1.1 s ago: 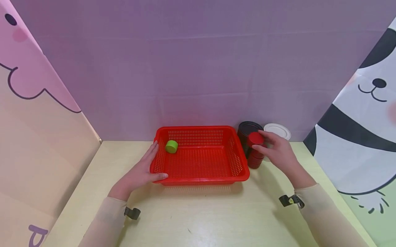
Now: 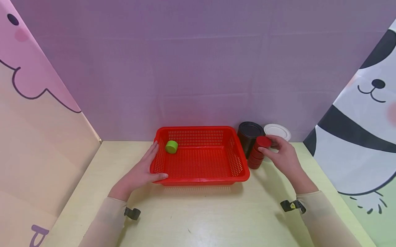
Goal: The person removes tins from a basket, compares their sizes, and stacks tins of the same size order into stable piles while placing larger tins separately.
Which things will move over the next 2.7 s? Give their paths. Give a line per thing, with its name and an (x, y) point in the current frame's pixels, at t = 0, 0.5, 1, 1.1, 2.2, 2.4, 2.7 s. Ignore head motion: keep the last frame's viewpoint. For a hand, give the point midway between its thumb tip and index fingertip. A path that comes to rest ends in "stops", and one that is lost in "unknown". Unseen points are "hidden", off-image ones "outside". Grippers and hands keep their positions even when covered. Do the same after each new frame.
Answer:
right hand: (267, 141) (267, 142) (268, 142) (267, 142) (261, 134) (253, 134) (239, 134)

